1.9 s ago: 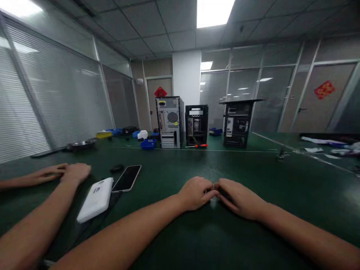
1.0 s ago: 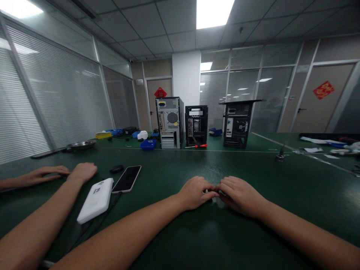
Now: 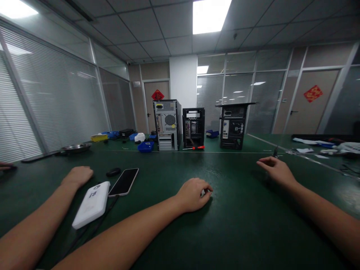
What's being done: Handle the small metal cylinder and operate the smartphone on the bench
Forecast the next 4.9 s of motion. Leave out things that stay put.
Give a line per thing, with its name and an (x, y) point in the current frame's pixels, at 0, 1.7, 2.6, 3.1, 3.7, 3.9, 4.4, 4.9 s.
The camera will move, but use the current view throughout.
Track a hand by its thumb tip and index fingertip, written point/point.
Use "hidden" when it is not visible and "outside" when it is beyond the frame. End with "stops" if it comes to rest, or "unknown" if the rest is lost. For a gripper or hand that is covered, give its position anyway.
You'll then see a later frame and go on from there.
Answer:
small metal cylinder: (267, 177) hidden (216, 193) (217, 195) (223, 177) (222, 183) (219, 194) (244, 183)
left hand: (211, 196)/(213, 193) (211, 196)/(213, 195) (214, 199)/(211, 200) (213, 198)/(209, 198) (206, 184)/(206, 186) (212, 195)/(212, 193) (213, 195)/(211, 195) (215, 196)/(212, 185)

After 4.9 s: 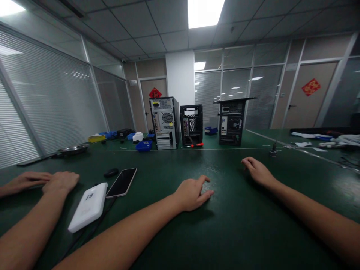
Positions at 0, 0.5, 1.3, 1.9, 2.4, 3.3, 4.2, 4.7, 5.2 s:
small metal cylinder: (243, 179) (261, 170) (260, 168) (262, 169) (262, 170) (226, 181) (226, 178) (218, 197) (237, 185)
left hand: (214, 194)/(211, 182) (214, 194)/(210, 185) (213, 194)/(210, 186) (213, 195)/(210, 186) (212, 196)/(210, 191) (212, 194)/(210, 189) (209, 195)/(211, 191) (213, 199)/(207, 200) (212, 196)/(211, 197)
right hand: (243, 160)/(241, 164) (256, 156)/(256, 156) (261, 164)/(259, 162) (262, 163)/(263, 165) (262, 164)/(261, 164) (228, 185)/(219, 176) (227, 184)/(217, 171) (215, 200)/(212, 197) (241, 165)/(241, 165)

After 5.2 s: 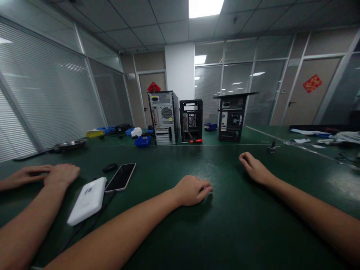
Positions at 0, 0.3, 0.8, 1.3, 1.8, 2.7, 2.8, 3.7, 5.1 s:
small metal cylinder: (236, 180) (245, 174) (258, 167) (258, 167) (258, 167) (258, 167) (258, 167) (259, 168) (210, 179)
left hand: (211, 190)/(210, 192) (211, 191)/(209, 192) (211, 192)/(208, 194) (212, 192)/(209, 194) (211, 191)/(209, 194) (211, 192)/(209, 193) (212, 192)/(209, 193) (212, 192)/(210, 193) (206, 181)/(204, 181)
right hand: (240, 160)/(240, 161) (252, 156)/(251, 158) (263, 157)/(262, 154) (261, 158)/(257, 155) (260, 158)/(257, 159) (256, 158)/(257, 160) (256, 158)/(257, 160) (257, 162)/(255, 164) (208, 185)/(202, 173)

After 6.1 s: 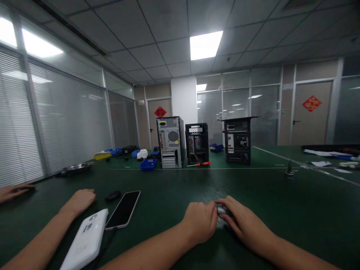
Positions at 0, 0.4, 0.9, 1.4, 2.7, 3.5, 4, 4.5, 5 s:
small metal cylinder: (221, 210) (222, 213) (223, 211) (223, 211) hidden hidden (256, 200) (248, 207) (237, 217)
left hand: (218, 211)/(214, 211) (219, 213)/(216, 210) (221, 211)/(217, 207) (223, 213)/(217, 218) unknown
right hand: (223, 217)/(215, 206) (224, 218)/(214, 206) (224, 220)/(215, 205) (223, 222)/(216, 203) (261, 199)/(260, 198) (279, 193)/(280, 195) (254, 204)/(253, 197) (237, 248)/(226, 235) (235, 222)/(227, 208)

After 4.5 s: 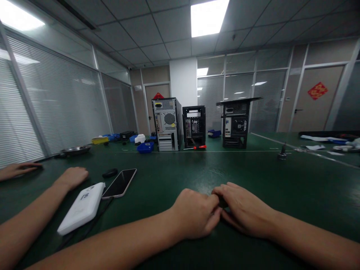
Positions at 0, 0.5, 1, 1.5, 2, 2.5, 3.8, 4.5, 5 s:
small metal cylinder: (236, 178) (224, 184) (224, 208) (240, 173) (258, 173) (271, 173) hidden (227, 188) (221, 191)
left hand: (220, 214)/(214, 209) (210, 199)/(207, 205) (215, 208)/(206, 216) (213, 205)/(211, 197) (201, 197)/(192, 203) (201, 198)/(192, 203) (200, 198)/(191, 204) (208, 201)/(205, 200) (210, 198)/(208, 199)
right hand: (222, 210)/(213, 200) (223, 190)/(216, 178) (222, 211)/(216, 206) (233, 175)/(232, 177) (263, 163)/(260, 167) (273, 163)/(270, 162) unknown

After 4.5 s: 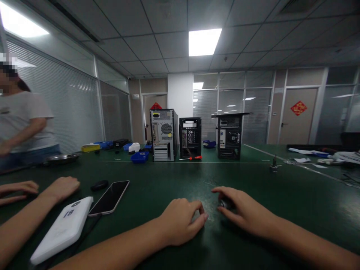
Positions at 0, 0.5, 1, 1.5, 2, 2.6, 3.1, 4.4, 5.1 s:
small metal cylinder: (224, 202) (219, 206) hidden hidden hidden (263, 182) hidden (262, 184) (267, 185)
left hand: (206, 218)/(202, 216) (207, 214)/(205, 215) (214, 227)/(208, 230) (203, 214)/(199, 218) (198, 217)/(192, 221) stops
right hand: (222, 209)/(212, 193) (216, 216)/(208, 196) (220, 230)/(210, 220) (230, 187)/(228, 191) (262, 176)/(261, 182) (266, 175)/(263, 174) unknown

